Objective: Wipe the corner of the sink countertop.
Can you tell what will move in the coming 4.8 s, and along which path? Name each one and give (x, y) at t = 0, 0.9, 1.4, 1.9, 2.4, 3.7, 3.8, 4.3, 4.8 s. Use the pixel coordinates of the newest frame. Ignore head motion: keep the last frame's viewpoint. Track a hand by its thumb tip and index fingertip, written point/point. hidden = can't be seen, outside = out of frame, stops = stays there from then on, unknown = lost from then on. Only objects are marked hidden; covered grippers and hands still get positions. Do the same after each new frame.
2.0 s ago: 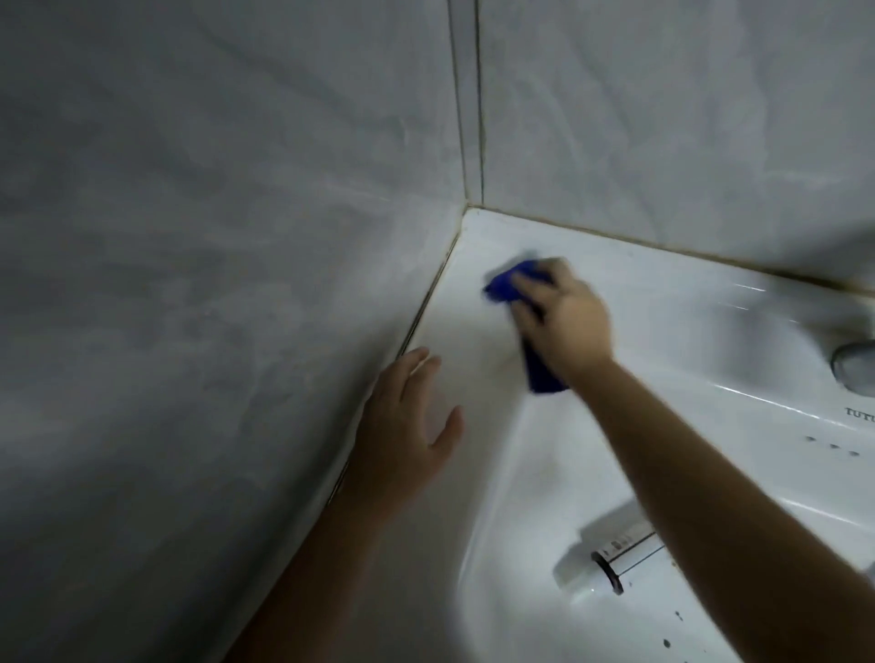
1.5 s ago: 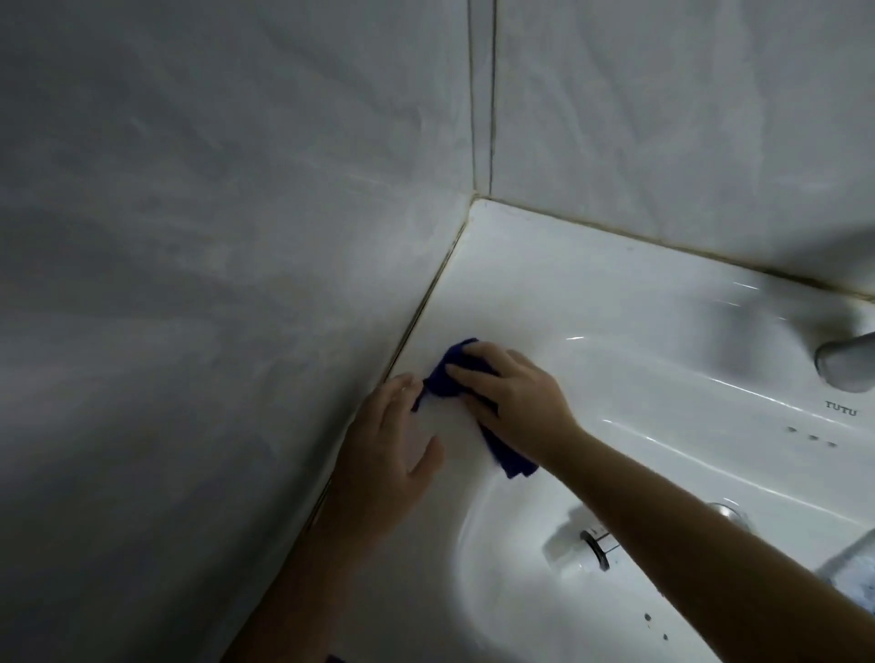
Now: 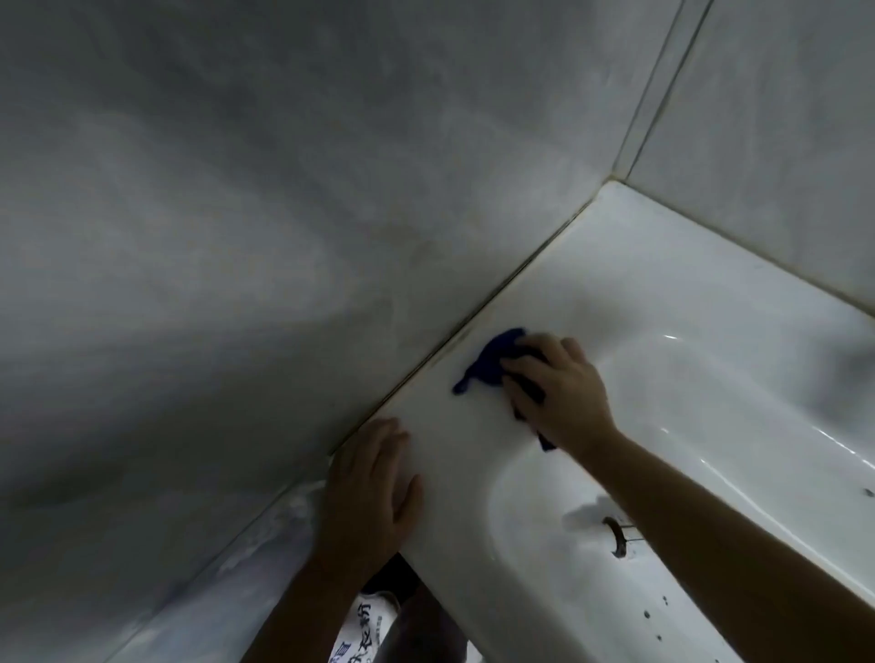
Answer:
blue cloth: (503, 360) (478, 351) (516, 323) (525, 346) (750, 313) (859, 334) (754, 284) outside (796, 350)
left hand: (415, 471)/(404, 437) (345, 548)/(329, 509) (410, 498)/(391, 456) (465, 401)/(454, 368) (584, 336)/(577, 307) (598, 330)/(583, 299) (621, 323)/(607, 289) (655, 334)/(647, 291) (657, 332)/(648, 288)
right hand: (509, 372)/(509, 359) (474, 368)/(472, 348) (512, 339)/(513, 319) (526, 361)/(524, 342) (746, 326)/(752, 315) (830, 349)/(857, 338) (734, 295)/(745, 284) (845, 377)/outside (781, 360)/(794, 346)

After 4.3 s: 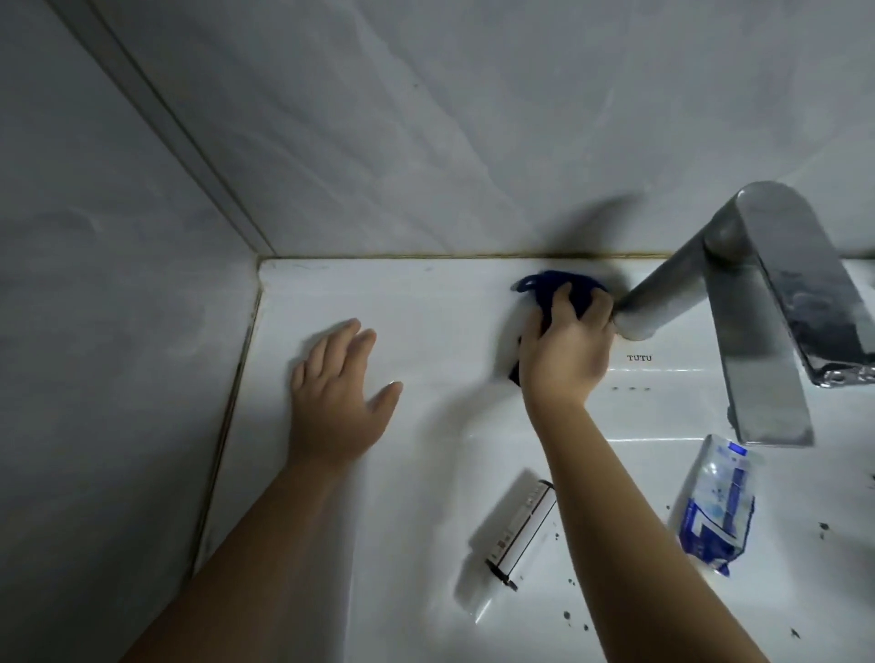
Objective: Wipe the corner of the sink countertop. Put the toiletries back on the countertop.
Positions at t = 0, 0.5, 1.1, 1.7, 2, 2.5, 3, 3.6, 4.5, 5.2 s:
blue cloth: (556, 294) (497, 322) (570, 272) (458, 269) (323, 337) (262, 423) (200, 625) outside outside outside
left hand: (396, 383)/(367, 342) (395, 382)/(366, 339) (394, 382)/(366, 339) (323, 473)/(301, 438) (311, 529)/(284, 492) (294, 558)/(278, 518) outside outside outside outside
right hand: (542, 314)/(558, 290) (492, 341)/(495, 317) (563, 292)/(581, 257) (441, 291)/(463, 247) (326, 353)/(315, 314) (268, 438)/(246, 409) (220, 651)/(190, 619) outside outside outside

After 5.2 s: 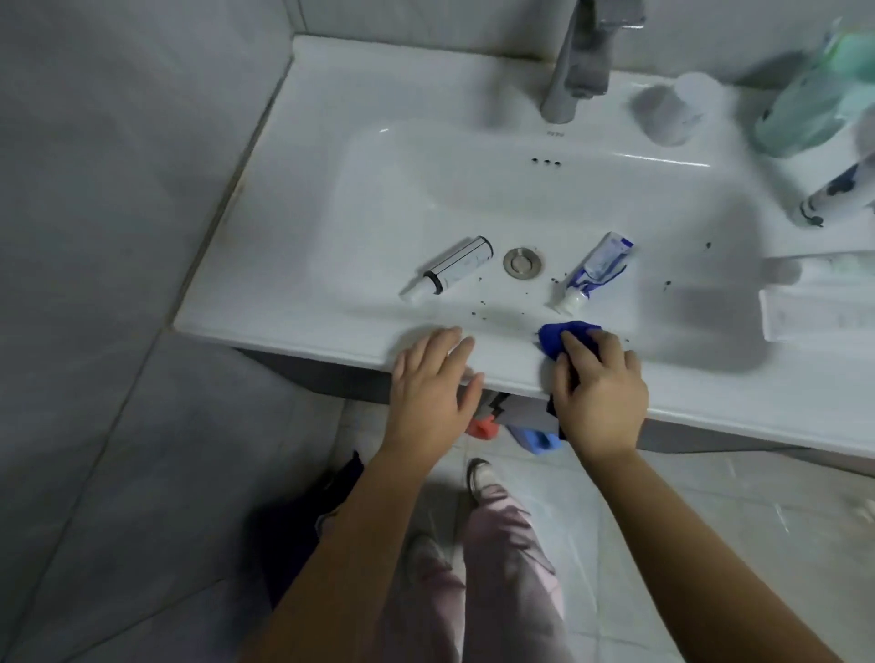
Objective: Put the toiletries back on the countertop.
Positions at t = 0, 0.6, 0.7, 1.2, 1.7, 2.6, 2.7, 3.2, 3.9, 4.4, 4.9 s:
blue cloth: (566, 344) (673, 375) (733, 381) outside outside outside outside (817, 248) (405, 209) (402, 217) (648, 221)
white cosmetic tube: (824, 314) (824, 314) (824, 314) (824, 314) (824, 314) (837, 322) (839, 315) (584, 290) (249, 278) (254, 275) (229, 290)
left hand: (476, 372)/(467, 347) (634, 384)/(617, 358) (651, 388)/(635, 359) (711, 403)/(699, 378) (716, 403)/(699, 380) (855, 348)/outside (868, 334)/outside (628, 299)/(607, 261) (264, 279)/(244, 253) (268, 288)/(241, 255) (557, 188)/(536, 177)
right hand: (567, 354)/(565, 340) (672, 386)/(672, 365) (736, 394)/(733, 373) outside outside outside outside (825, 234)/(802, 207) (400, 193)/(387, 177) (399, 205)/(388, 188) (648, 209)/(634, 185)

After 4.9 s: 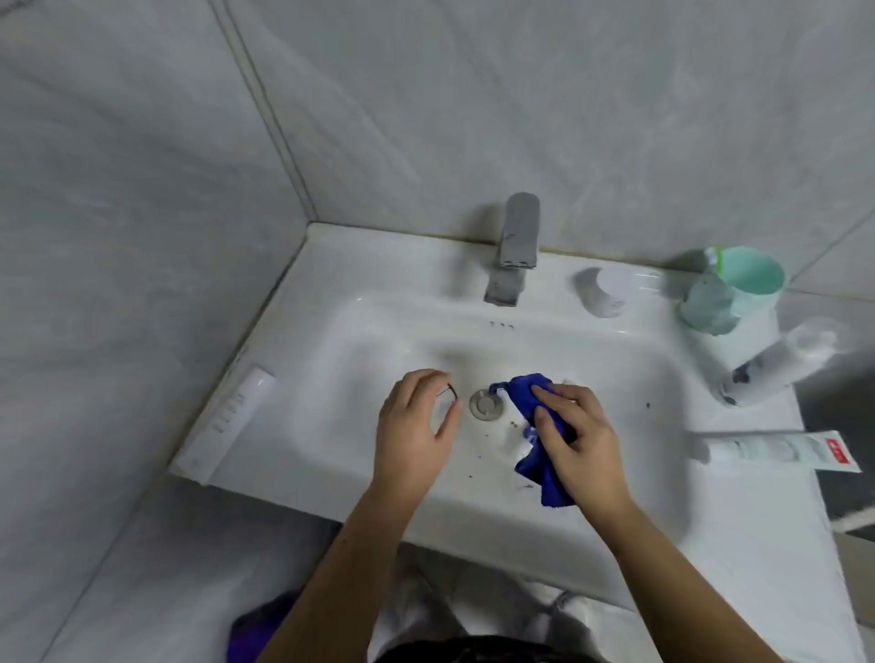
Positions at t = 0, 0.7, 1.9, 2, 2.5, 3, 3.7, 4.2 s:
blue cloth: (539, 422) outside (443, 367) (418, 350) (386, 329) (434, 364) (814, 468) outside
green-white toothpaste tube with red logo: (772, 448) (768, 449) (333, 357) (314, 338) (311, 303) stops
left hand: (456, 398)/(447, 382) (727, 475)/(727, 439) (311, 390)/(299, 372) (298, 368)/(285, 356) (294, 324)/(282, 318) (328, 332)/(313, 315) (740, 394)/(710, 366) (822, 370)/(798, 332)
right hand: (538, 413)/(528, 390) outside (440, 356)/(428, 338) (414, 337)/(405, 320) (384, 315)/(378, 304) (435, 351)/(426, 335) (824, 452)/(817, 429) outside

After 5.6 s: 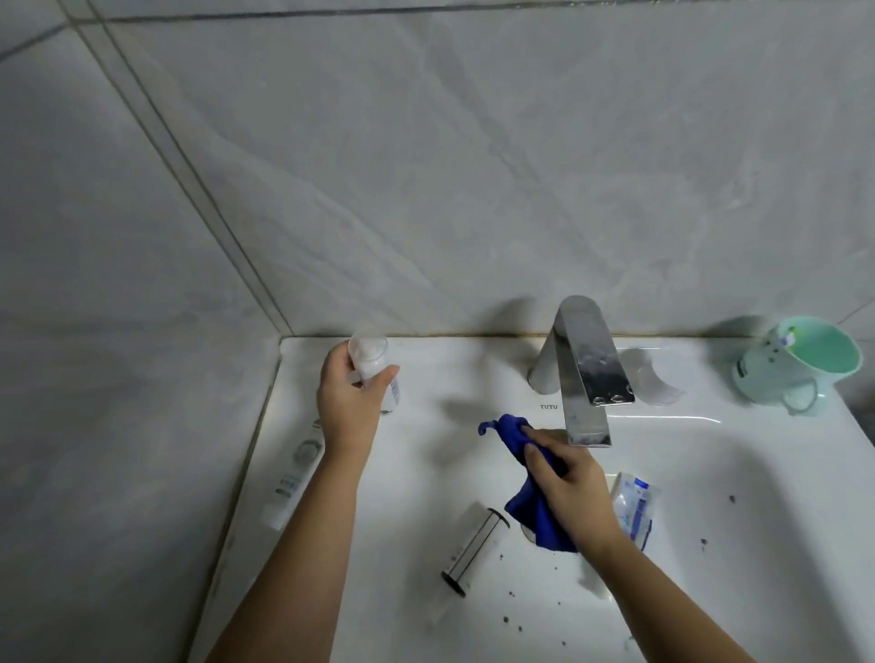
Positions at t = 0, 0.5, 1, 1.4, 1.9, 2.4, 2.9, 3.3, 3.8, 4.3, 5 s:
blue cloth: (530, 468) (528, 498) (748, 567) (828, 490) (824, 498) (662, 560) (634, 529) (694, 545) outside outside (841, 610)
small white round jar: (663, 376) (663, 376) (663, 376) (663, 376) (675, 400) (504, 468) (452, 384) stops
mint green mug with toothbrush: (793, 364) (793, 364) (793, 364) (793, 364) (793, 364) (793, 364) (793, 364) (793, 364) (793, 364) (787, 360) (669, 509)
left hand: (395, 368)/(366, 347) (391, 383)/(353, 353) (740, 555)/(719, 508) (703, 411)/(661, 364) (705, 417)/(660, 380) (529, 484)/(486, 445) (470, 397)/(436, 367) (497, 409)/(465, 386) (840, 442)/(812, 413) (821, 405)/(811, 405) (668, 598)/(696, 599)
right hand: (529, 449)/(515, 428) (523, 477)/(513, 460) (733, 543)/(736, 522) (821, 475)/(820, 448) (816, 483)/(813, 457) (654, 546)/(655, 518) (628, 511)/(630, 486) (686, 527)/(690, 503) outside outside (827, 584)/(828, 559)

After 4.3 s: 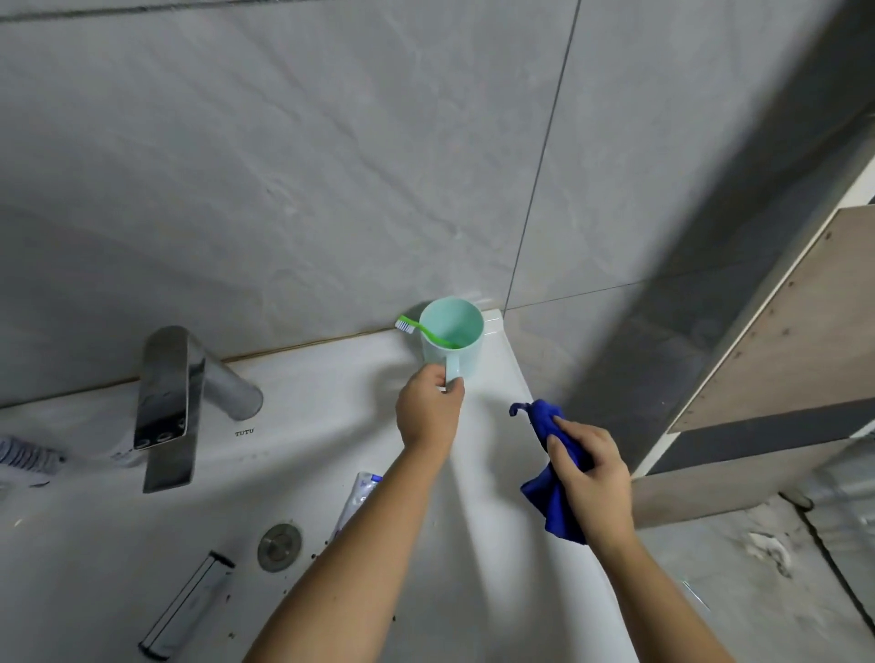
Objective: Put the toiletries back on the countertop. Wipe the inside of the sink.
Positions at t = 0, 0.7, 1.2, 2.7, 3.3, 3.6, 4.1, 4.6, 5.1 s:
blue cloth: (552, 458) (395, 583) outside outside outside (581, 631) (549, 524) (519, 537) (488, 653)
mint green mug with toothbrush: (451, 338) (275, 530) outside outside stops
left hand: (453, 378)/(450, 379) (252, 620)/(238, 622) outside outside outside outside (504, 629)/(476, 569) (506, 642)/(475, 575) outside
right hand: (549, 442)/(548, 421) (391, 560)/(384, 538) outside/(144, 656) outside outside (574, 638)/(573, 606) (547, 537)/(545, 507) (517, 550)/(507, 519) outside/(478, 655)

